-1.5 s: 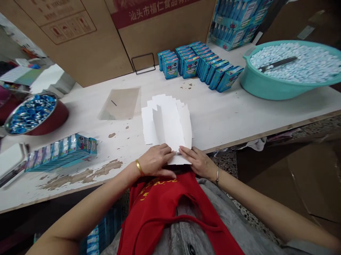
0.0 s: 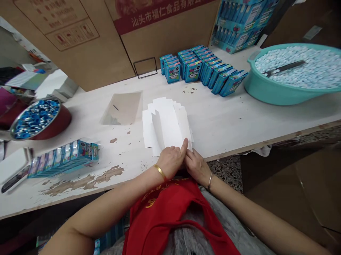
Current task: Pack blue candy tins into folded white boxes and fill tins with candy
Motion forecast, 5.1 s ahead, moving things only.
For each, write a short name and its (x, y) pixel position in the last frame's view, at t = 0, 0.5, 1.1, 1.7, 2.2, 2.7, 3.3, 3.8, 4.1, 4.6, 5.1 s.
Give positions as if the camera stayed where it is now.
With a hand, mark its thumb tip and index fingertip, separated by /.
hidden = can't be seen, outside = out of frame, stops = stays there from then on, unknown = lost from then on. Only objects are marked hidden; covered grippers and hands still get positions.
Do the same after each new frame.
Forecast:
white and blue cardboard tray: (169, 130) (169, 128) (174, 154) (175, 155) (176, 156) (170, 143) (172, 141) (176, 142) stops
left hand: (177, 156)/(185, 140) (181, 159)/(183, 144) (166, 141)/(170, 137) (167, 140)/(168, 140) (168, 139)/(169, 141) (167, 157)/(168, 154) (168, 156)/(169, 149) (167, 153)/(166, 154) (167, 154)/(169, 155) (169, 148)/(173, 142) (159, 159)/(164, 158)
right hand: (185, 157)/(178, 155) (184, 149)/(196, 129) (189, 151)/(178, 144) (188, 142)/(186, 144) (187, 142)/(185, 143) (185, 129)/(181, 131) (185, 151)/(180, 145) (183, 152)/(186, 152) (182, 153)/(188, 153) (187, 140)/(183, 136) (180, 167)/(183, 163)

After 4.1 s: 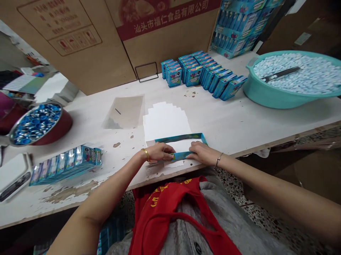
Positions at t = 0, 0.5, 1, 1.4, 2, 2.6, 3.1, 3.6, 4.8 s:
white and blue cardboard tray: (180, 147) (180, 143) (181, 145) (179, 140) (178, 136) (176, 135) (174, 139) (174, 143) (221, 107)
bunch of blue candy tins: (230, 86) (230, 86) (230, 86) (230, 86) (230, 86) (230, 86) (230, 86) (230, 86) (229, 73)
left hand: (173, 157)/(175, 159) (175, 151)/(179, 146) (165, 163)/(170, 162) (179, 161)/(175, 163) (178, 153)/(176, 148) (181, 159)/(177, 161) (172, 131)/(164, 122) (169, 124)/(167, 124) (238, 78)/(226, 63)
right hand: (187, 156)/(193, 156) (192, 144)/(188, 140) (186, 170)/(189, 167) (197, 167)/(186, 160) (188, 159)/(185, 149) (184, 158)/(183, 161) (183, 161)/(182, 163) (179, 133)/(188, 117) (221, 121)/(239, 110)

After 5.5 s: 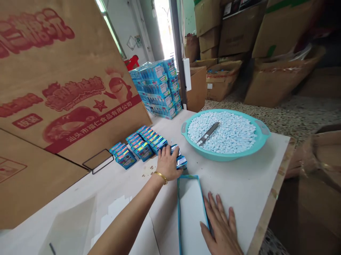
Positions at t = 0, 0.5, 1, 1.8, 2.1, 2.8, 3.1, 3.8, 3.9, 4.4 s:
bunch of blue candy tins: (177, 159) (168, 163) (178, 187) (165, 191) stops
bunch of blue candy tins: (159, 145) (159, 145) (159, 145) (161, 147) (135, 170) (172, 253) (171, 238) (173, 249) stops
clear plastic bag: (69, 230) (69, 230) (69, 230) (69, 230) (69, 230) (69, 230) (69, 230) (72, 251) (75, 246) outside
left hand: (182, 170)/(177, 146) (173, 179)/(159, 144) (179, 211)/(179, 171) (166, 155)/(160, 134) (140, 190)/(121, 147) outside/(172, 228) outside/(175, 217) outside outside outside
right hand: (206, 220)/(204, 198) (204, 219)/(198, 193) (198, 218)/(192, 197) (194, 214)/(190, 194) (191, 220)/(182, 196) (187, 229)/(179, 208) (187, 239)/(178, 214) outside outside outside

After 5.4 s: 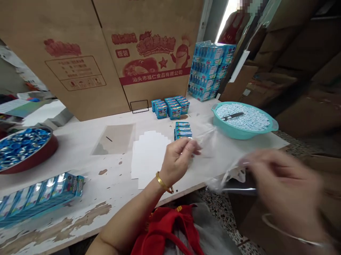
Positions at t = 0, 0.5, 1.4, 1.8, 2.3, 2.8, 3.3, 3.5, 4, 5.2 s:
white and blue cardboard tray: (183, 136) (184, 146) (143, 175) (132, 224) (138, 215) (144, 206) (139, 201) stops
bunch of blue candy tins: (183, 129) (183, 127) (125, 151) (119, 196) (143, 184) (149, 178) (143, 175) stops
bunch of blue candy tins: (185, 146) (185, 145) (122, 196) outside (130, 231) (138, 220) (132, 212) stops
clear plastic bag: (221, 159) (202, 145) (166, 153) (156, 169) (155, 166) (157, 165) (153, 154) (153, 151) (147, 151) (147, 160)
left hand: (199, 142)/(205, 152) (178, 128)/(181, 133) (110, 171)/(123, 169) (103, 219)/(106, 216) (132, 202)/(134, 184) (139, 193)/(140, 176) (135, 170)/(136, 163) (138, 162)/(139, 163) (135, 161)/(133, 166) (131, 173)/(134, 173)

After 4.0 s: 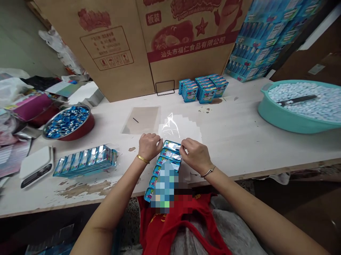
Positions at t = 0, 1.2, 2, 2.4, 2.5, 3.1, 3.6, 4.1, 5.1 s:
bunch of blue candy tins: (169, 155) (169, 155) (169, 155) (169, 155) (169, 155) (169, 155) (169, 155) (169, 155) (149, 159)
bunch of blue candy tins: (161, 186) (161, 186) (161, 186) (161, 186) (161, 186) (161, 186) (161, 186) (161, 186) (167, 183)
clear plastic bag: (175, 132) (173, 141) (174, 136) (175, 131) (175, 131) (175, 128) (175, 129) (175, 133) (159, 172)
left hand: (161, 140)/(159, 145) (158, 151)/(159, 151) (158, 147)/(154, 148) (159, 139)/(158, 142) (160, 139)/(158, 143) (160, 140)/(159, 145) (158, 139)/(159, 145) (156, 147)/(155, 154) (175, 205)/(173, 210)
right hand: (183, 146)/(182, 150) (182, 156)/(185, 157) (183, 151)/(184, 159) (184, 145)/(184, 146) (184, 143)/(183, 147) (182, 143)/(182, 149) (182, 146)/(182, 153) (183, 156)/(185, 159) (188, 181)/(192, 190)

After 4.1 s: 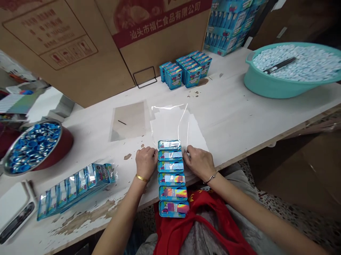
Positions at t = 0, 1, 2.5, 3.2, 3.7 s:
white and blue cardboard tray: (172, 179) (168, 182) (148, 156) (91, 179) (78, 176)
bunch of blue candy tins: (170, 155) (151, 169) (93, 199) (19, 226) (11, 222)
bunch of blue candy tins: (173, 194) (180, 190) (153, 158) (77, 186) (66, 176)
clear plastic bag: (170, 129) (163, 169) (144, 143) (90, 167) (73, 170)
left hand: (155, 150)/(155, 157) (195, 212)/(192, 216) (78, 205)/(83, 199) outside outside
right hand: (185, 151)/(188, 154) (199, 179)/(205, 186) (176, 165)/(179, 167) (57, 197)/(85, 190) (96, 183)/(104, 175)

